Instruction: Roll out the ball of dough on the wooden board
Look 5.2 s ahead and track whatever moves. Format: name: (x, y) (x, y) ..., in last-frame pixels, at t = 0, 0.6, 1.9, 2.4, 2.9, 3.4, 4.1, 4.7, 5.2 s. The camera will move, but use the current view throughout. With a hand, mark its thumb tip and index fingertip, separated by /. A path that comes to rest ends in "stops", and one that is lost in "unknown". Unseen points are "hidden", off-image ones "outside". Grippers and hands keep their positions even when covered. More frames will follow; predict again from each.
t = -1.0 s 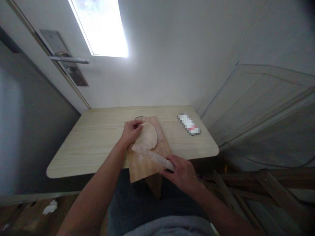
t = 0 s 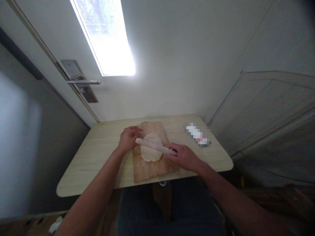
wooden rolling pin: (156, 147) (154, 145) (153, 147) (155, 153) (156, 155) (154, 148) (155, 152) (153, 141) (154, 144)
left hand: (140, 133)/(141, 131) (145, 135)/(144, 130) (145, 140)/(144, 135) (146, 150)/(145, 143) (146, 154)/(145, 146) (145, 141)/(144, 137) (147, 148)/(146, 141) (146, 130)/(145, 127) (149, 132)/(147, 128)
right hand: (166, 156)/(165, 153) (162, 135)/(163, 133) (162, 140)/(164, 134) (166, 150)/(167, 142) (166, 155)/(169, 144) (162, 141)/(164, 137) (165, 150)/(167, 142) (159, 129)/(162, 127) (162, 135)/(165, 129)

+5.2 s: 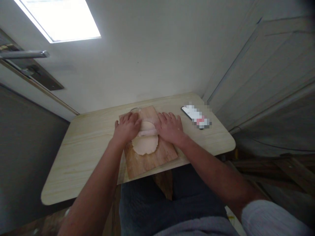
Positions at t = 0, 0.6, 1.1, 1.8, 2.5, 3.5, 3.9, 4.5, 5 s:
wooden rolling pin: (148, 133) (149, 141) (151, 147) (151, 150) (150, 143) (149, 139) (152, 150) (147, 137) (150, 146)
left hand: (140, 120)/(138, 115) (141, 131)/(139, 122) (142, 140)/(140, 129) (142, 145)/(138, 134) (143, 138)/(140, 129) (142, 130)/(140, 123) (141, 153)/(139, 140) (132, 130)/(129, 122) (137, 150)/(132, 138)
right hand: (156, 122)/(158, 114) (158, 141)/(160, 129) (157, 157)/(162, 138) (156, 164)/(162, 142) (156, 145)/(159, 131) (153, 132)/(157, 122) (160, 154)/(162, 137) (159, 123)/(160, 119) (164, 141)/(167, 128)

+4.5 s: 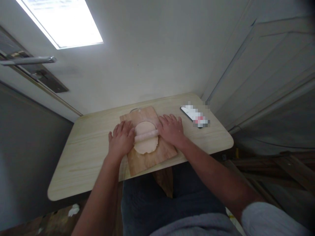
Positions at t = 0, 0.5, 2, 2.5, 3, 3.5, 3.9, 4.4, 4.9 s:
wooden rolling pin: (147, 136) (150, 144) (145, 133) (147, 135) (149, 137) (150, 138) (151, 139) (153, 141) (154, 143)
left hand: (132, 129)/(130, 122) (138, 148)/(133, 137) (136, 121)/(135, 118) (139, 124)/(136, 119) (141, 129)/(139, 122) (143, 131)/(138, 123) (145, 133)/(139, 125) (146, 137)/(141, 128) (148, 142)/(142, 131)
right hand: (159, 123)/(159, 118) (163, 139)/(166, 127) (152, 117)/(154, 111) (154, 121)/(156, 116) (155, 124)/(158, 120) (156, 127)/(160, 123) (157, 130)/(160, 124) (158, 133)/(162, 125) (160, 138)/(164, 127)

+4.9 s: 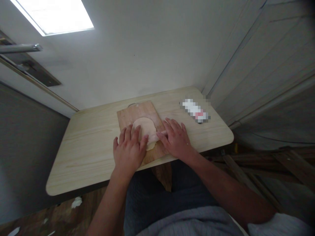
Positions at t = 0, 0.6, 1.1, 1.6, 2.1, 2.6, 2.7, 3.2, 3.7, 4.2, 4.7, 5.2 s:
wooden rolling pin: (152, 138) (153, 142) (154, 145) (145, 133) (142, 129) (143, 132) (143, 133) (143, 136) (143, 139) (144, 141) (146, 142) (147, 144)
left hand: (145, 138)/(140, 127) (148, 143)/(142, 131) (151, 151)/(145, 137) (141, 141)/(135, 139) (133, 124)/(129, 120) (134, 125)/(131, 119) (134, 124)/(131, 118) (134, 128)/(134, 124) (135, 129)/(133, 124) (137, 133)/(134, 125) (138, 135)/(133, 127) (139, 139)/(134, 129)
right hand: (158, 134)/(162, 122) (162, 140)/(164, 127) (164, 147)/(166, 132) (156, 132)/(150, 121) (139, 112)/(143, 106) (142, 117)/(146, 107) (144, 118)/(147, 108) (147, 123)/(150, 112) (148, 126)/(152, 114) (149, 131)/(154, 118) (151, 134)/(155, 121) (152, 140)/(157, 126)

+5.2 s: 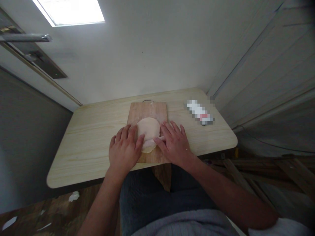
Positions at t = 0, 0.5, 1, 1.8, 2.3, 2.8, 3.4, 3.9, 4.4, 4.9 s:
wooden rolling pin: (150, 143) (151, 145) (148, 143) (144, 134) (151, 140) (148, 138) (142, 129) (139, 130) (150, 137) (150, 142)
left hand: (142, 137)/(138, 127) (143, 142)/(138, 131) (141, 136)/(136, 127) (134, 121)/(132, 116) (142, 136)/(136, 130) (140, 135)/(137, 131) (133, 124)/(131, 125) (129, 115)/(127, 119) (144, 137)/(138, 129) (150, 150)/(143, 137)
right hand: (155, 138)/(160, 125) (157, 145)/(162, 130) (154, 137)/(159, 124) (146, 119)/(149, 109) (157, 125)/(157, 119) (152, 127)/(154, 119) (142, 117)/(147, 109) (139, 112)/(144, 107) (153, 126)/(154, 117) (155, 128)/(158, 117)

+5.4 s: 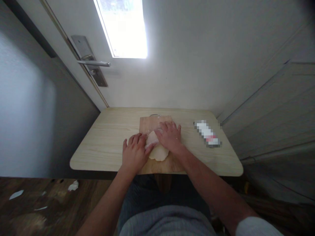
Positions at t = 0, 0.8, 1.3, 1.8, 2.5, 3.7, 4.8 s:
wooden rolling pin: (153, 144) (150, 135) (151, 134) (156, 145) (163, 131) (164, 127) (164, 134)
wooden cutting board: (158, 144) (158, 144) (158, 144) (158, 144) (158, 144) (162, 144) (164, 146)
left hand: (153, 144)/(147, 136) (148, 133)/(144, 131) (146, 131)/(143, 127) (150, 151)/(148, 140) (150, 152)/(142, 138) (152, 159)/(153, 148) (154, 126)/(153, 124)
right hand: (157, 130)/(160, 123) (150, 120)/(155, 118) (155, 122)/(156, 119) (161, 150)/(164, 140) (171, 143)/(172, 141) (169, 137)/(170, 137) (174, 128)/(176, 131)

